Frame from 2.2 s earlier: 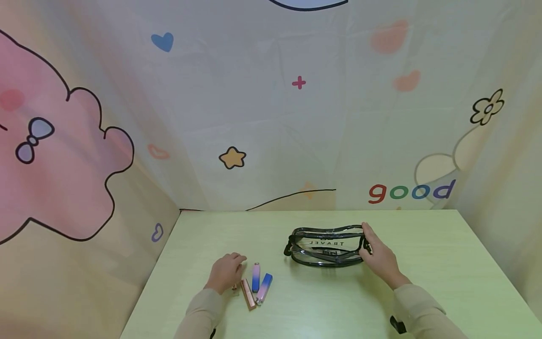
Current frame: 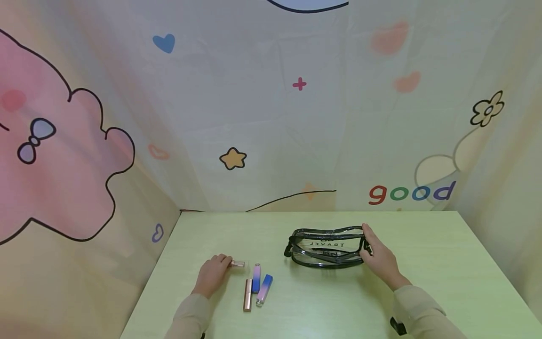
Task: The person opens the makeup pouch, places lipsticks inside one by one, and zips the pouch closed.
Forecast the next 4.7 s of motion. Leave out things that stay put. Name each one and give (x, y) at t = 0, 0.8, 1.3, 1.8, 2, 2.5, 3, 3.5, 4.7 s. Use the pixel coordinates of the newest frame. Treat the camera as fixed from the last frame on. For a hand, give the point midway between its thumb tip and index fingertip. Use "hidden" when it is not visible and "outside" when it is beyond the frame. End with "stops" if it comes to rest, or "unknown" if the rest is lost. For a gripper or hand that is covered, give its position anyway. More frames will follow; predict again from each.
pale pink lipstick with clear cap: (239, 265) (252, 248) (262, 239) (273, 233) (279, 232) (297, 235) (313, 238) (325, 242) (324, 248)
left hand: (237, 258) (250, 243) (259, 236) (268, 230) (274, 230) (290, 230) (305, 234) (315, 236) (321, 238)

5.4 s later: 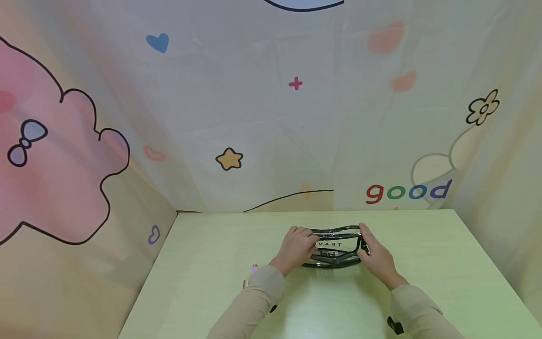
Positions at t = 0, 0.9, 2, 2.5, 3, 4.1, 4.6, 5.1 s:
blue and pink gradient lipstick: (254, 269) (254, 269) (254, 269) (254, 269) (254, 269) (254, 269) (253, 284) (257, 282)
left hand: (317, 238) (315, 236) (285, 236) (274, 247) (269, 254) (263, 264) (260, 265) (259, 266)

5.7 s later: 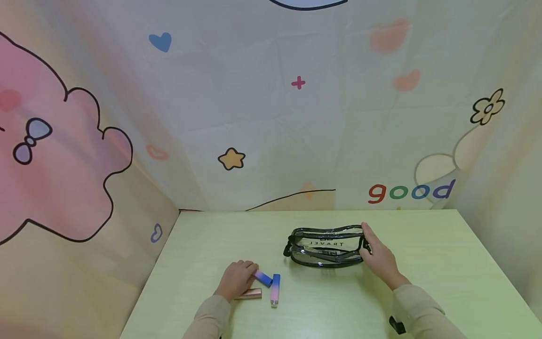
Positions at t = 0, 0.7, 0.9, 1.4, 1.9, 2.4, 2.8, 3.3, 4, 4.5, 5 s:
blue and pink gradient lipstick: (262, 278) (262, 274) (261, 269) (260, 261) (266, 251) (273, 242) (282, 237) (295, 237) (314, 242) (322, 243) (329, 244)
left hand: (260, 265) (256, 262) (257, 259) (257, 251) (262, 243) (269, 236) (277, 232) (290, 232) (305, 236) (313, 237) (320, 238)

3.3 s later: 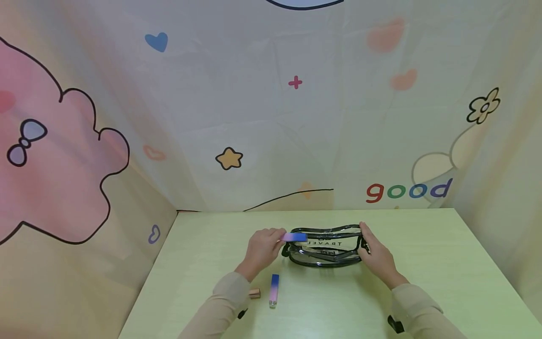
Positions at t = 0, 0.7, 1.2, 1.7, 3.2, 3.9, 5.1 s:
blue and pink gradient lipstick: (293, 237) (312, 242) (321, 244) (327, 244) (328, 247) (324, 249) (322, 249)
left hand: (288, 233) (303, 236) (311, 237) (318, 238) (321, 239) (320, 240) (305, 234)

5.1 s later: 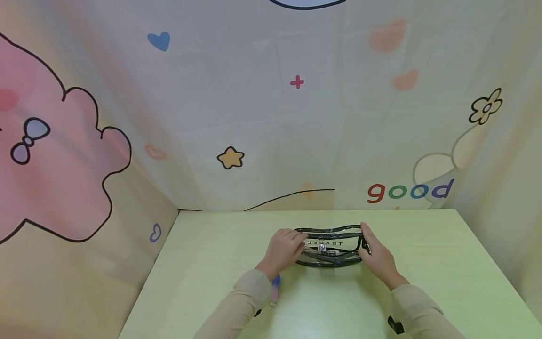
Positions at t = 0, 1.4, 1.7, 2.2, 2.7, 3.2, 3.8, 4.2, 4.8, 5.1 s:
rose gold lipstick: (246, 294) (246, 294) (246, 294) (246, 294) (247, 294) (248, 294) (248, 290) (249, 282) (253, 267) (256, 260)
left hand: (306, 234) (269, 259) (263, 267) (256, 277) (247, 282) (246, 283) (246, 282) (246, 275) (250, 261) (252, 256)

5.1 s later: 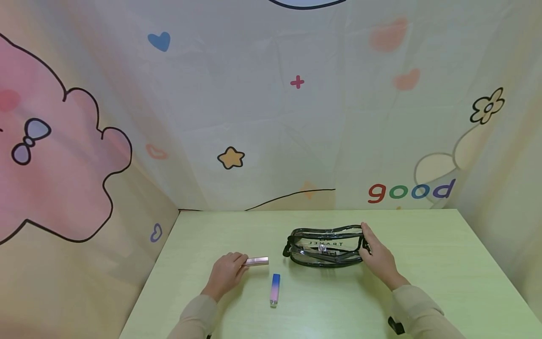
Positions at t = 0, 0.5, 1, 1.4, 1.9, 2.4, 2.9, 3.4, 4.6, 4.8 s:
rose gold lipstick: (256, 261) (264, 253) (275, 247) (287, 245) (301, 245) (315, 244) (327, 244) (330, 244) (327, 250) (326, 250)
left hand: (253, 257) (261, 249) (272, 244) (282, 241) (294, 240) (305, 238) (315, 238) (319, 238) stops

